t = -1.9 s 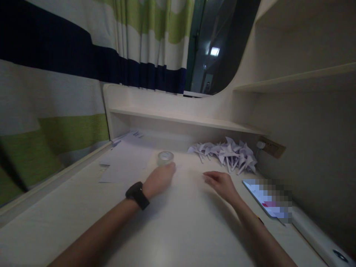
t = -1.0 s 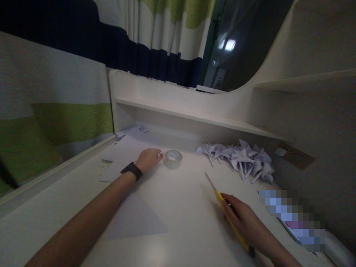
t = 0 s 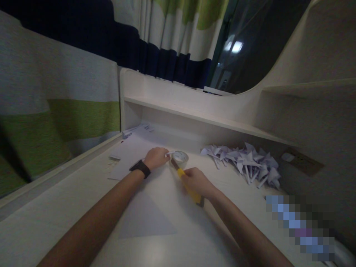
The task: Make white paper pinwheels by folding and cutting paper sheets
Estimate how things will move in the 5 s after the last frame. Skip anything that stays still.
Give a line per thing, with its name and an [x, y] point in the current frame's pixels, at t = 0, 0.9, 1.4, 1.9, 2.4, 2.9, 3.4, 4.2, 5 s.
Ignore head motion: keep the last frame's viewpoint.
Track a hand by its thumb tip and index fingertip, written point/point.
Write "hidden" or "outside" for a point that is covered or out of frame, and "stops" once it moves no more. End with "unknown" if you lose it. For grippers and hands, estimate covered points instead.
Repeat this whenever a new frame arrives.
yellow utility knife: [187, 182] [187, 181] [190, 171] [187, 166] [222, 186] [240, 201] [286, 235] stops
rolled white paper stick: [167, 154] [168, 155] [168, 154] [165, 152] [171, 146] [197, 171] [198, 185] [198, 185] [200, 190]
left hand: [170, 156]/[167, 157] [171, 156]/[167, 159] [170, 155]/[166, 158] [167, 153]/[165, 155] [180, 150]/[177, 152] [212, 181]/[205, 183] [212, 194]/[204, 197] [204, 194]/[205, 180] [198, 189]/[194, 199]
right hand: [185, 179]/[183, 185] [184, 178]/[181, 184] [186, 165]/[184, 164] [182, 159]/[181, 161] [215, 177]/[213, 178] [232, 194]/[229, 194] [216, 193]/[213, 190] [223, 182]/[221, 182] [216, 191]/[222, 179]

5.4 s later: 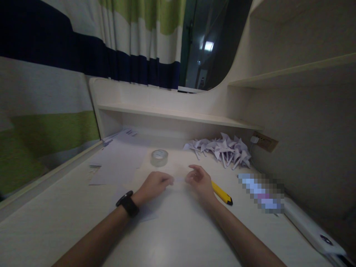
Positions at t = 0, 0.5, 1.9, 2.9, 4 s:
right hand: [186, 178]/[190, 167] [184, 178]/[185, 179] [180, 183]/[181, 181] [182, 181]/[185, 176] [179, 184]/[175, 182]

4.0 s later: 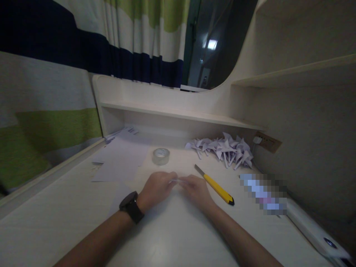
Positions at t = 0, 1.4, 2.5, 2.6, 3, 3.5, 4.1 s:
rolled white paper stick: [175, 181] [177, 181] [167, 183] stops
left hand: [176, 182]/[175, 182] [176, 183]/[179, 183] [174, 189]/[176, 189] [174, 188]/[176, 189] [175, 189]/[178, 190] [176, 188]/[179, 189] [176, 189]/[176, 191]
right hand: [181, 183]/[177, 181] [185, 184]/[184, 187] [182, 188]/[184, 191] [184, 188]/[185, 190] [185, 189]/[185, 190] [183, 187]/[184, 189] [185, 192]/[184, 192]

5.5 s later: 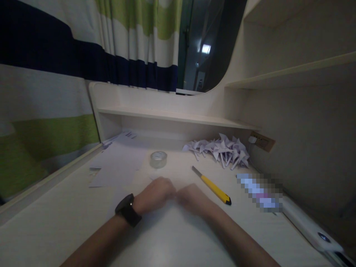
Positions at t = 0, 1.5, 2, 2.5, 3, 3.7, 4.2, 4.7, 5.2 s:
rolled white paper stick: [166, 188] [173, 188] [174, 187] [170, 185] [172, 188] [170, 182] [172, 185] [170, 187] [170, 190]
left hand: [175, 196]/[173, 200] [181, 194]/[179, 201] [182, 190]/[178, 197] [179, 184]/[175, 190] [181, 193]/[178, 198] [179, 183]/[177, 188] [181, 188]/[178, 194] [180, 187]/[176, 193] [174, 196]/[177, 195]
right hand: [178, 200]/[179, 206] [177, 186]/[183, 196] [178, 184]/[182, 196] [189, 170]/[191, 182] [177, 186]/[181, 194] [189, 172]/[190, 180] [180, 184]/[180, 188] [186, 176]/[188, 180] [207, 182]/[207, 180]

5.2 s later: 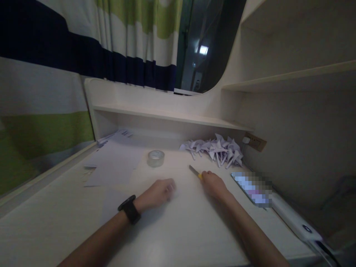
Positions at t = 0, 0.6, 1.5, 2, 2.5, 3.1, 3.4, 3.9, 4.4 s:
yellow utility knife: [207, 182] [213, 195] stops
rolled white paper stick: [169, 188] [171, 195] stops
left hand: [173, 194]/[175, 193] [175, 197]/[175, 203] stops
right hand: [203, 180]/[204, 179] [213, 197]/[202, 184] [212, 199]/[191, 194] [211, 198]/[191, 194] [211, 198]/[191, 194] [210, 200]/[198, 197] [210, 200]/[198, 196] [209, 200]/[194, 195] [209, 200]/[203, 199]

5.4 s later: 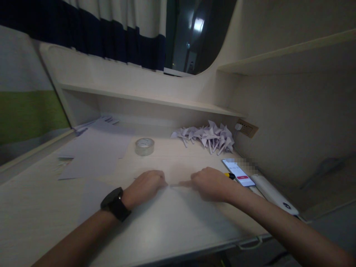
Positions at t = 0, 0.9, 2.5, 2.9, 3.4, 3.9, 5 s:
yellow utility knife: [205, 181] [201, 174] [200, 173] [200, 173] [201, 173] [201, 175] [199, 165]
rolled white paper stick: [161, 184] [160, 204] [172, 197] [155, 174] [159, 173] [159, 187] [162, 169]
left hand: [165, 184]/[165, 191] [168, 204]/[161, 210] [175, 207]/[176, 207] [160, 190]/[166, 187] [166, 182]/[168, 185] [161, 190]/[162, 193] [166, 174]/[171, 168]
right hand: [200, 187]/[193, 186] [196, 182]/[182, 180] [189, 183]/[183, 181] [190, 183]/[184, 182] [189, 183]/[184, 181] [194, 185]/[183, 183] [196, 168]/[187, 159]

